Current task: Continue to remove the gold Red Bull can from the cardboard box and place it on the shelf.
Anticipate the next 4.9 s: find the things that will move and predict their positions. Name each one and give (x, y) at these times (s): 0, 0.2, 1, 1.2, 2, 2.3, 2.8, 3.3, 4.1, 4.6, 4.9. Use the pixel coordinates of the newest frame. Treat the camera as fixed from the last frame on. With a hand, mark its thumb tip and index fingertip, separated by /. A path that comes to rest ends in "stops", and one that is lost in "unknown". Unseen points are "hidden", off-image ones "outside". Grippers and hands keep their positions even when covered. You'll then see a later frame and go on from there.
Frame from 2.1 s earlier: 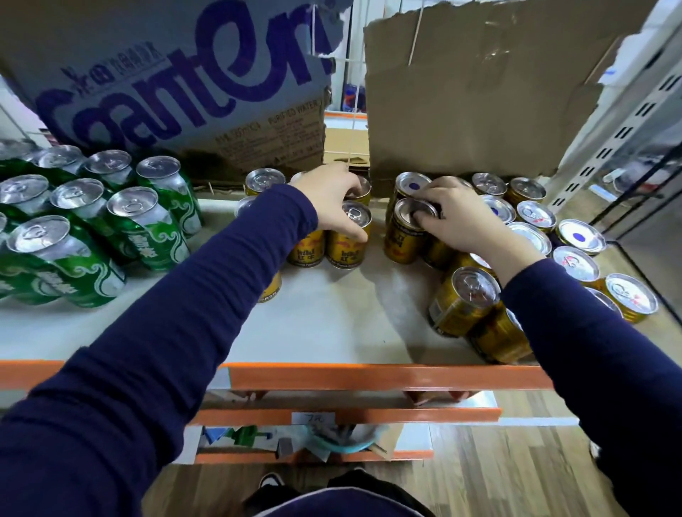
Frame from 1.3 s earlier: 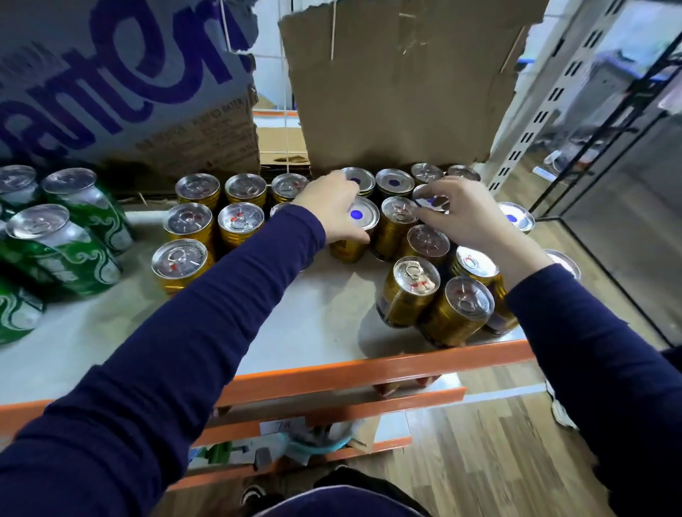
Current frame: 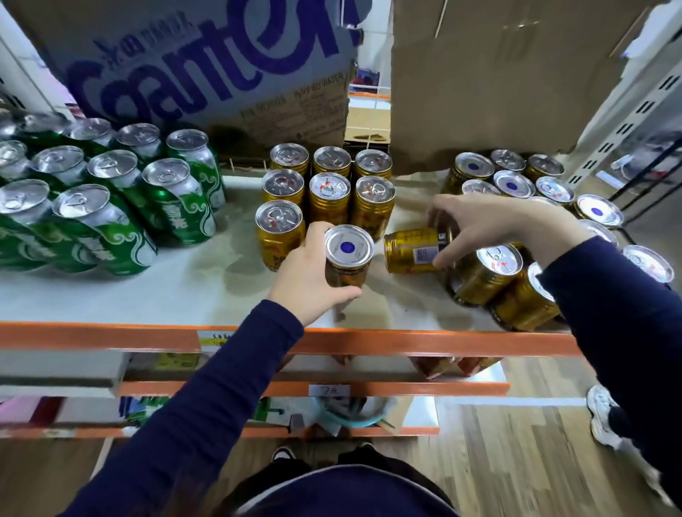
gold Red Bull can: (347, 257) (345, 259) (334, 271) (334, 272) (329, 243) (330, 240) (338, 233) stops
gold Red Bull can: (416, 250) (414, 262) (419, 258) (418, 258) (417, 258) (417, 257) (388, 244) (375, 244) (387, 240) stops
gold Red Bull can: (485, 275) (485, 275) (485, 275) (485, 275) (485, 275) (485, 275) (485, 275) (485, 275) (479, 270) (403, 282) (368, 288)
gold Red Bull can: (525, 298) (525, 298) (525, 298) (525, 298) (525, 298) (525, 298) hidden hidden (529, 296) (469, 289) (445, 282)
left hand: (363, 292)/(335, 237) (363, 296)/(336, 247) (337, 299)/(360, 241) (357, 295)/(350, 235) (339, 250)/(333, 203) (337, 247)/(337, 200) (333, 275)/(326, 268) (315, 295)/(313, 291) (509, 289)/(487, 238) (443, 297)/(404, 260) (401, 306)/(366, 258)
right hand: (431, 270)/(425, 228) (415, 281)/(401, 239) (411, 268)/(409, 227) (409, 265)/(416, 222) (409, 262)/(418, 222) (410, 267)/(417, 225) (386, 255)/(379, 207) (371, 257)/(377, 198) (537, 318)/(545, 269) (486, 308)/(459, 259) (453, 299)/(424, 247)

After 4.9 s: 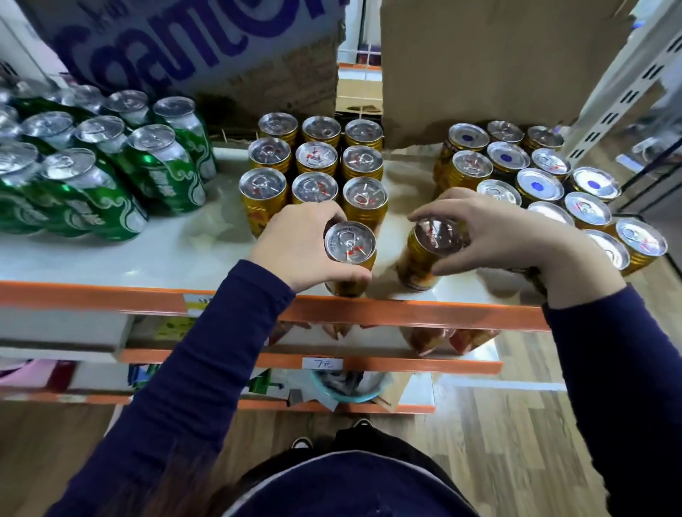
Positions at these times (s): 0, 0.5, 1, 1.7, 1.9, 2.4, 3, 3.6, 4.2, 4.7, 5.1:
gold Red Bull can: (350, 257) (332, 259) (336, 257) (349, 257) (355, 257) (435, 210) (407, 184) (409, 168) stops
gold Red Bull can: (428, 253) (425, 252) (418, 172) (399, 159) (400, 158) (406, 139) stops
gold Red Bull can: (497, 195) (497, 195) (497, 195) (497, 195) (497, 195) (497, 195) (497, 195) (497, 195) (499, 215) (424, 215) (415, 215)
gold Red Bull can: (518, 246) (518, 246) (518, 246) (518, 246) (518, 246) (518, 246) (518, 246) (518, 246) (529, 236) (524, 235) (512, 239)
left hand: (377, 272)/(347, 226) (355, 261)/(337, 216) (348, 269)/(349, 213) (368, 267)/(345, 223) (380, 269)/(352, 221) (446, 211)/(430, 172) (416, 187)/(409, 145) (451, 179)/(442, 153) (497, 230)/(493, 189) (439, 220)/(419, 182) (424, 223)/(418, 172)
right hand: (432, 268)/(407, 216) (407, 248)/(434, 215) (418, 168)/(426, 141) (393, 150)/(404, 131) (418, 145)/(423, 124) (487, 178)/(483, 169) (490, 176)/(487, 160) (534, 175)/(531, 157) (525, 241)/(544, 196) (517, 232)/(531, 196) (508, 240)/(514, 195)

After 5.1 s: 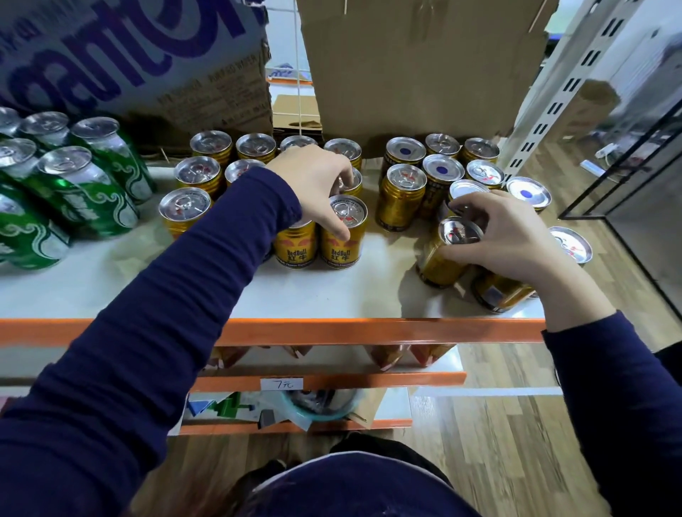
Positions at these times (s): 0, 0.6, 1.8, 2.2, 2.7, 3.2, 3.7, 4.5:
gold Red Bull can: (448, 250) (427, 258) (198, 271) (176, 268) stops
gold Red Bull can: (401, 196) (401, 196) (401, 196) (401, 196) (401, 196) (401, 196) (405, 195) (397, 245)
gold Red Bull can: (404, 153) (404, 153) (404, 153) (404, 153) (404, 153) (404, 153) (404, 153) (417, 183)
left hand: (352, 238)/(349, 187) (376, 237)/(370, 214) (110, 268)/(110, 254) (109, 272)/(112, 261) (102, 254)/(114, 247) (335, 185)/(337, 169) (419, 202)/(394, 172) (418, 266)/(395, 213)
right hand: (437, 252)/(443, 207) (418, 258)/(429, 217) (199, 283)/(166, 237) (170, 276)/(149, 234) (183, 269)/(171, 222) (418, 221)/(410, 203) (460, 162)/(458, 146) (413, 183)/(399, 143)

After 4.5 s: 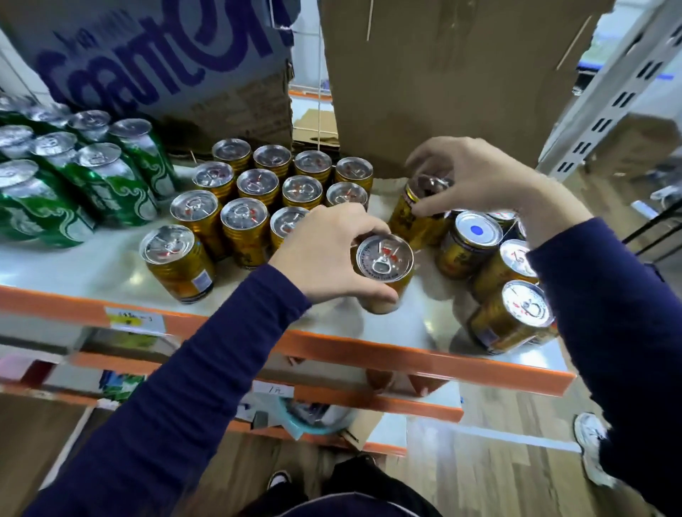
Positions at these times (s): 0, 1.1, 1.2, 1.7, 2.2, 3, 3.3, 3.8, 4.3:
gold Red Bull can: (383, 272) (287, 286) (286, 288) (275, 289) (224, 274) (223, 275) (222, 266) stops
gold Red Bull can: (419, 211) (374, 284) (372, 298) (373, 297) (369, 298) (264, 296) (259, 292) (255, 293) (267, 272)
left hand: (400, 297)/(388, 239) (299, 321)/(287, 259) (304, 314)/(285, 256) (292, 300)/(282, 247) (243, 278)/(233, 228) (210, 253)/(226, 230) (211, 253)/(225, 230) (217, 245)/(226, 227) (415, 272)/(417, 251)
right hand: (412, 211)/(404, 170) (355, 300)/(372, 246) (357, 310)/(370, 260) (355, 309)/(375, 259) (349, 309)/(374, 260) (257, 300)/(276, 244) (259, 295)/(279, 262) (275, 295)/(288, 264) (528, 301)/(527, 283)

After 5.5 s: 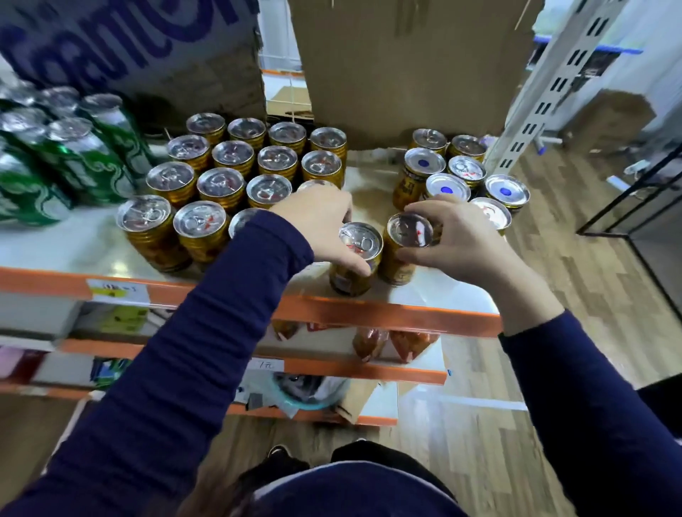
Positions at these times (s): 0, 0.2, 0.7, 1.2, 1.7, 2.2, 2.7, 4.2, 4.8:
gold Red Bull can: (355, 258) (350, 260) (328, 263) (305, 252) (305, 244) stops
gold Red Bull can: (404, 247) (402, 248) (401, 249) (398, 249) (396, 249) (364, 154) (357, 158) (359, 166) (361, 160)
left hand: (378, 270)/(352, 220) (365, 269)/(372, 227) (348, 264)/(346, 219) (314, 256)/(331, 213) (322, 183)/(324, 167) (319, 189)/(319, 168) (320, 190)/(320, 168) (226, 121)/(223, 116) (299, 133)/(283, 132)
right hand: (397, 254)/(402, 213) (392, 251)/(399, 208) (392, 250)/(401, 207) (391, 251)/(398, 208) (393, 254)/(397, 217) (356, 154)/(370, 129) (347, 152)/(360, 130) (335, 130)/(329, 122) (351, 133)/(352, 121)

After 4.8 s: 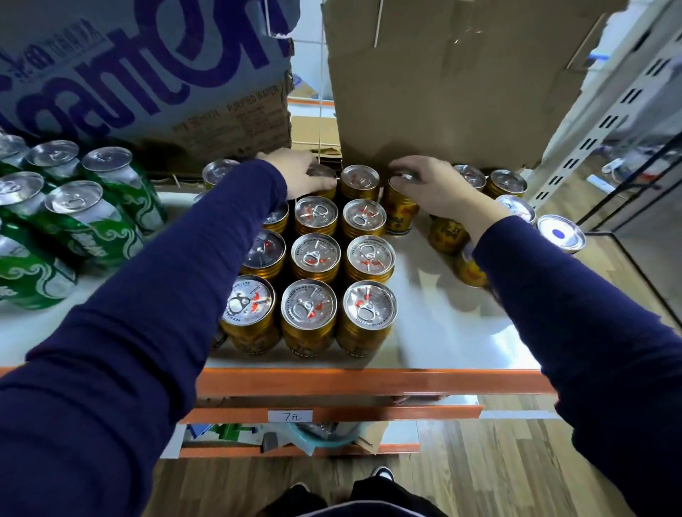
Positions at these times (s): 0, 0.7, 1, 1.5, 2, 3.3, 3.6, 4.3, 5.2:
gold Red Bull can: (401, 204) (404, 201) (406, 206) (419, 204) stops
gold Red Bull can: (471, 265) (471, 265) (471, 265) (471, 265) (516, 256) (486, 279) (490, 278) (430, 257) (419, 243)
gold Red Bull can: (563, 318) (563, 318) (563, 318) (563, 318) (624, 295) (596, 325) (627, 327) (596, 312) (594, 316)
left hand: (334, 179)/(311, 174) (366, 171)/(355, 174) (363, 176)/(349, 179) (373, 200)/(363, 175) (508, 259)/(491, 230) (495, 308)/(459, 260) (503, 298)/(463, 247) (428, 272)/(437, 217) (410, 227)/(393, 202)
right hand: (392, 177)/(388, 162) (407, 196)/(409, 171) (412, 200)/(406, 179) (414, 199)/(421, 166) (542, 268)/(554, 242) (518, 328)/(516, 277) (536, 327)/(539, 276) (515, 314)/(508, 258) (517, 306)/(507, 252)

